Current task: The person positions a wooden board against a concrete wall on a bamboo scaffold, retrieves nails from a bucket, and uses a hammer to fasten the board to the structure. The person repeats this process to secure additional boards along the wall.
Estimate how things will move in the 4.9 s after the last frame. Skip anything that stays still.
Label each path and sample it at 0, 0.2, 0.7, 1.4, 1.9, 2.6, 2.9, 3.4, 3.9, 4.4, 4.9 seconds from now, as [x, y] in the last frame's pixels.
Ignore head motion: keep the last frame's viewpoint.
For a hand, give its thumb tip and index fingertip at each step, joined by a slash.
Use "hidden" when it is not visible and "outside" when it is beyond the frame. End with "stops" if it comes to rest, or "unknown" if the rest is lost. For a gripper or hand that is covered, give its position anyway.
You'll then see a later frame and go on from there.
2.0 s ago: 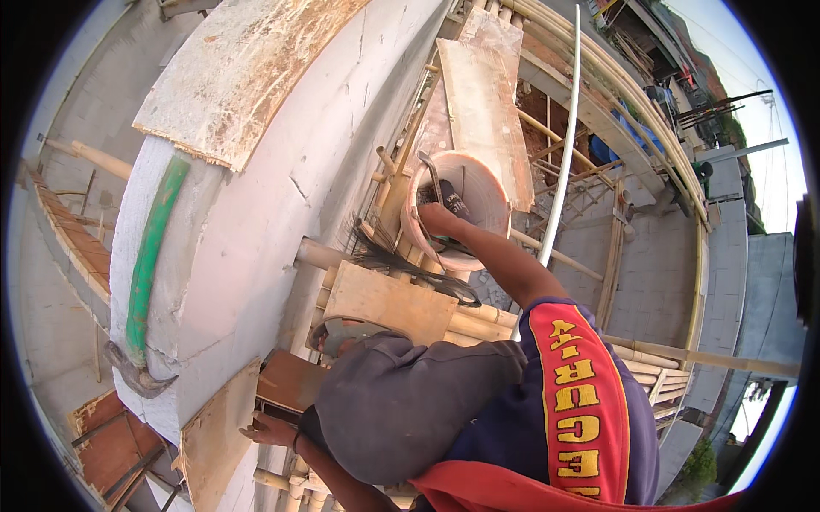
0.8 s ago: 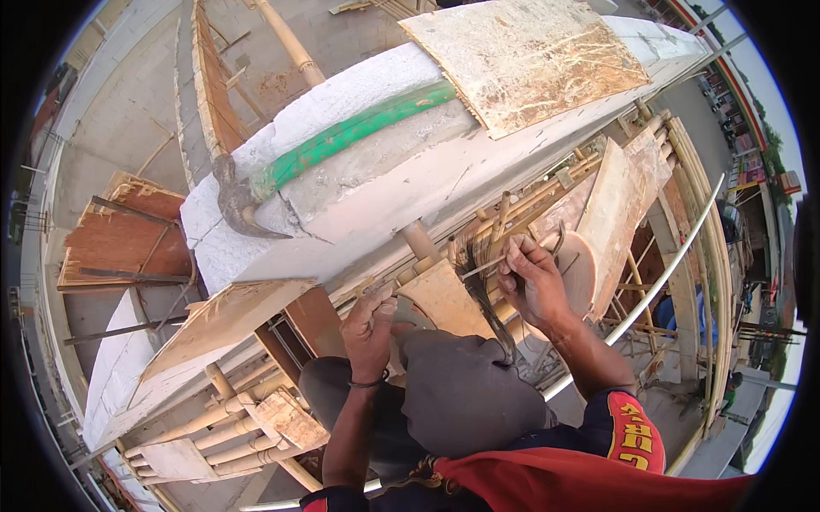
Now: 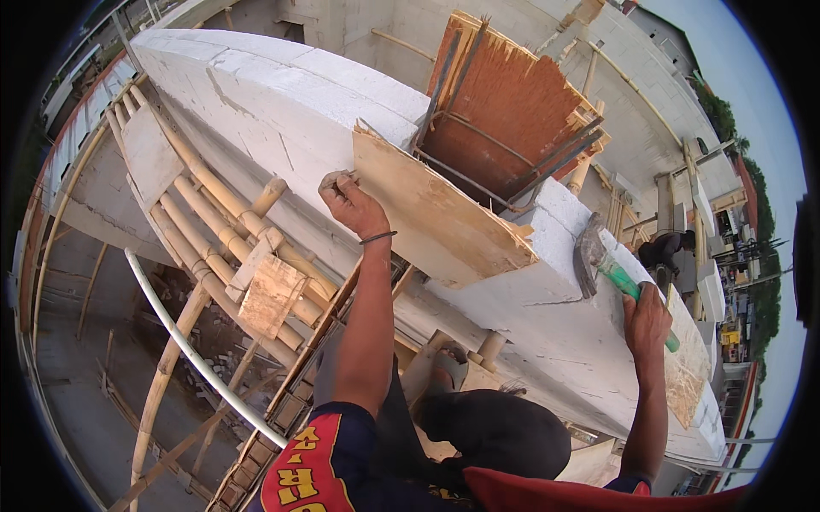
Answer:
green-handled claw hammer: [618, 278] [628, 272] [396, 281] [390, 260] [398, 279] [408, 254] [414, 285] [393, 240] [384, 257] [384, 315] [390, 279]
left hand: [340, 177]/[344, 175] [354, 174]/[362, 172] [364, 174]/[369, 167] [371, 173]/[373, 167] [371, 173]/[371, 161] [353, 193]/[349, 185] [371, 75]/[371, 58] [398, 90]/[396, 76] stops
right hand: [629, 298]/[640, 291] [634, 307]/[625, 321] [422, 307]/[419, 267] [401, 285]/[407, 248] [410, 283]/[410, 256] [415, 276]/[422, 249] [410, 301]/[416, 271] [393, 275]/[408, 251] [386, 283]/[403, 258] [387, 307]/[394, 285] [385, 283]/[395, 258]

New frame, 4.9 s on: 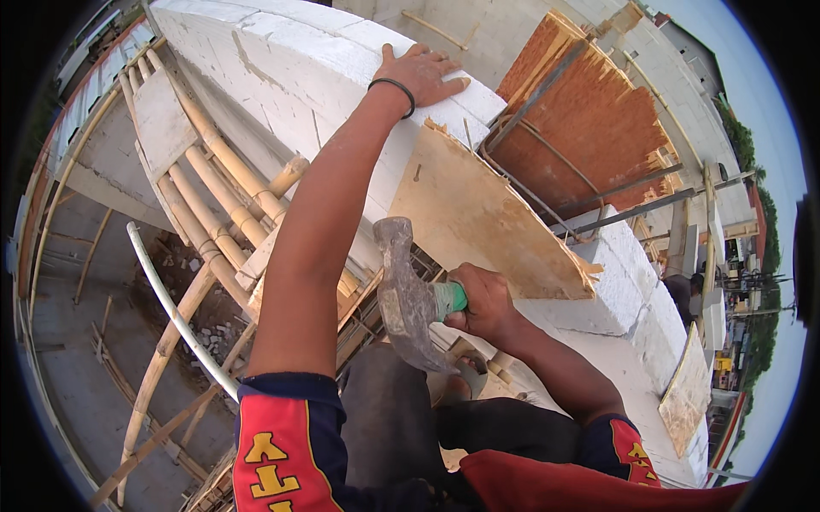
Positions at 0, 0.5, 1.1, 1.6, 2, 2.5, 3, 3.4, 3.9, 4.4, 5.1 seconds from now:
green-handled claw hammer: [439, 300] [434, 242] [441, 336] [433, 237] [427, 238] [487, 300] [661, 328] stops
small plywood board: hidden hidden hidden hidden hidden [498, 395] [498, 395] [498, 395] [498, 395] [498, 395] [534, 362]
left hand: [460, 86]/[454, 65] [461, 84]/[455, 63] [459, 85]/[454, 63] [459, 86]/[455, 63] [457, 83]/[453, 61] [450, 84]/[445, 61] [433, 59]/[422, 43] [374, 155]/[364, 139] [419, 383]/[410, 377] [375, 286]/[365, 279] [391, 294]/[381, 280]
right hand: [435, 305]/[449, 277] [440, 272]/[453, 258] [435, 323]/[444, 302] [437, 268]/[456, 257] [438, 265]/[453, 257] [491, 324]/[510, 303] [659, 340]/[672, 331] [625, 382]/[635, 372] [473, 430]/[473, 432] [481, 421]/[479, 422] [563, 389]/[569, 381]

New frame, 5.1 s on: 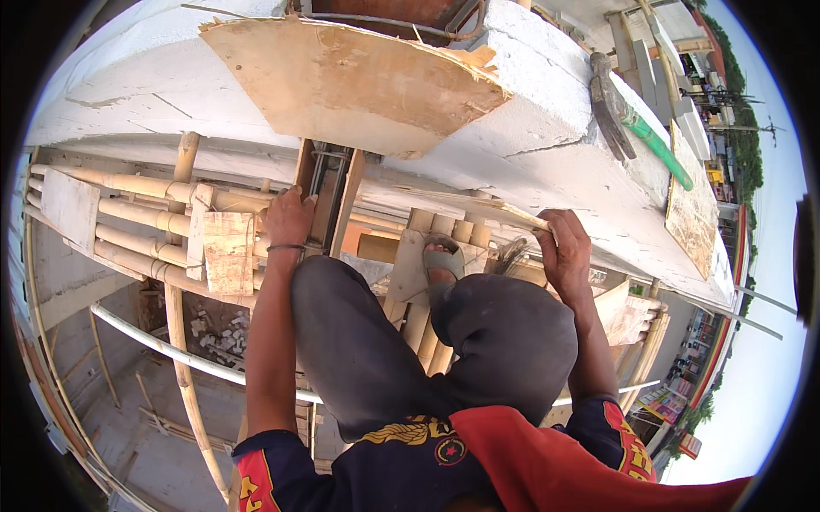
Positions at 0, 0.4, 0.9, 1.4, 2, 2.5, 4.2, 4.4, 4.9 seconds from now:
small plywood board: [477, 207] [474, 200] [449, 199] [431, 186] [410, 179] [404, 184] [413, 182] [408, 173] [423, 178]
left hand: [312, 203]/[298, 195] [402, 207]/[409, 191] [366, 205]/[371, 190] [394, 185]/[398, 182] [423, 196]/[405, 187] [428, 195]/[432, 180] [380, 180]/[380, 167] [370, 168]/[368, 164] [365, 153]/[368, 153]
right hand: [539, 228]/[540, 216] [451, 217]/[446, 195] [521, 209]/[533, 178] [488, 208]/[487, 203] [469, 198]/[473, 195] [469, 196]/[475, 195] [449, 186]/[450, 175] [434, 182]/[436, 171] [450, 191]/[454, 184]

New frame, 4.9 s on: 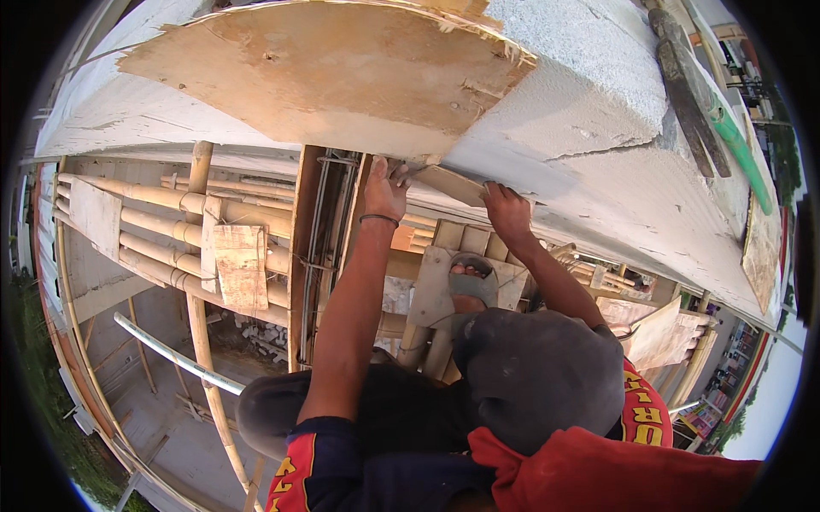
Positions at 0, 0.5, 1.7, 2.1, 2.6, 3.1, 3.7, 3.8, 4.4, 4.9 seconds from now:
small plywood board: [451, 183] [452, 181] [470, 182] [459, 173] [451, 175] stops
left hand: [380, 156]/[386, 155] [377, 161]/[383, 157] [460, 171]/[436, 171] [480, 165]/[447, 172] [461, 162]/[436, 167] [468, 169]/[428, 166] [438, 172]/[445, 172] [443, 173]/[449, 172] [451, 171]/[456, 170] [450, 174]/[456, 173]
right hand: [484, 197]/[489, 189] [478, 187]/[483, 179] [511, 192]/[512, 193] [520, 192]/[519, 194] [496, 187]/[498, 189] [487, 181]/[489, 187] [489, 185]/[497, 184] [492, 188]/[500, 184] [501, 191]/[515, 195] [495, 187]/[507, 188]

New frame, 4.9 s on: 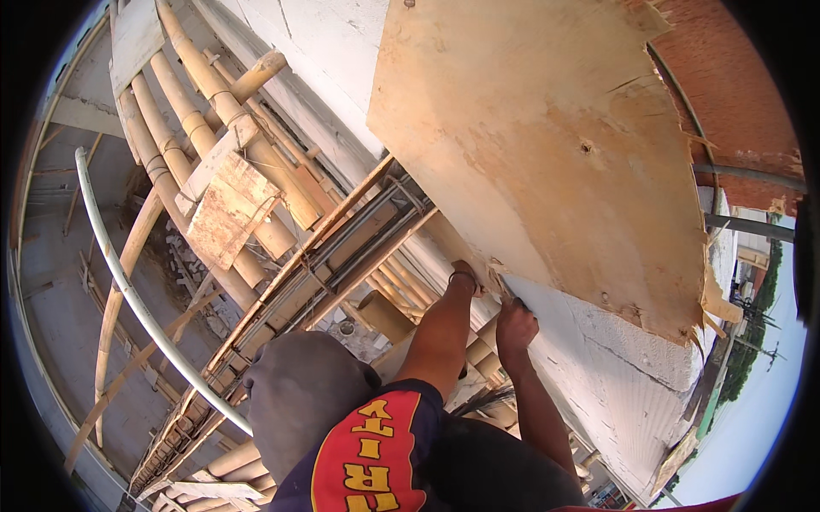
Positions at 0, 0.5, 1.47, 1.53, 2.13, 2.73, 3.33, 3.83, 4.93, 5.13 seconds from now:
steel nail: hidden hidden hidden hidden hidden hidden hidden hidden [471, 289] [457, 258]
left hand: [466, 254]/[470, 256] [424, 235]/[411, 217] [441, 257]/[424, 230] [438, 257]/[424, 231] [452, 268]/[448, 250] [454, 241]/[455, 232] [444, 227]/[452, 226] [443, 225]/[448, 224] [445, 238]/[463, 245] [453, 242]/[465, 248]
right hand: [505, 299]/[513, 306] [502, 293]/[508, 305] [508, 294]/[512, 307] [508, 294]/[511, 307] [496, 293]/[498, 297] [530, 394]/[535, 393] [479, 439]/[483, 438] [481, 424]/[487, 423] [471, 302]/[475, 284] [459, 284]/[461, 262]

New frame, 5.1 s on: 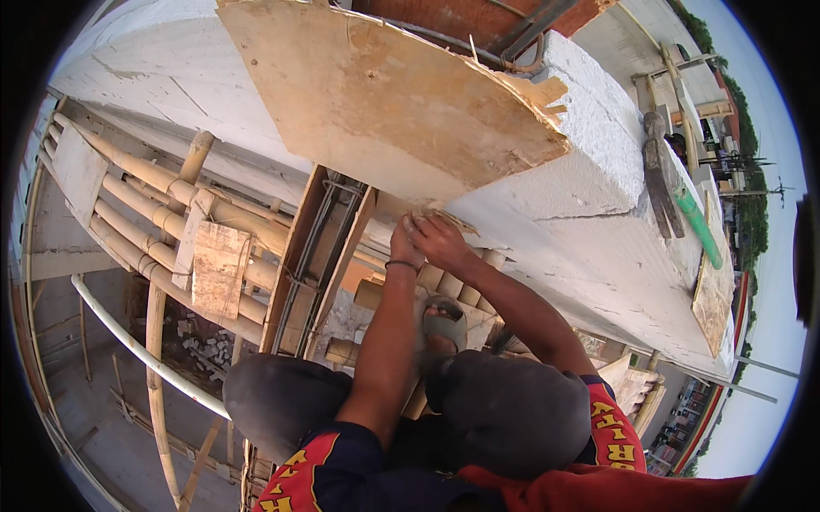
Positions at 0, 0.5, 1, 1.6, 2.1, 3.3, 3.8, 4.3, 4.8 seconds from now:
green-handled claw hammer: [679, 192] [679, 192] [680, 196] [513, 326] [437, 268] [434, 280] [437, 267] [440, 278] [437, 296]
right hand: [419, 240]/[411, 221] [414, 232]/[408, 212] [683, 220]/[698, 194] [528, 337]/[545, 309] [451, 288]/[468, 273] [449, 296]/[463, 281] [454, 286]/[469, 270] [454, 293]/[468, 275] [452, 302]/[464, 285]

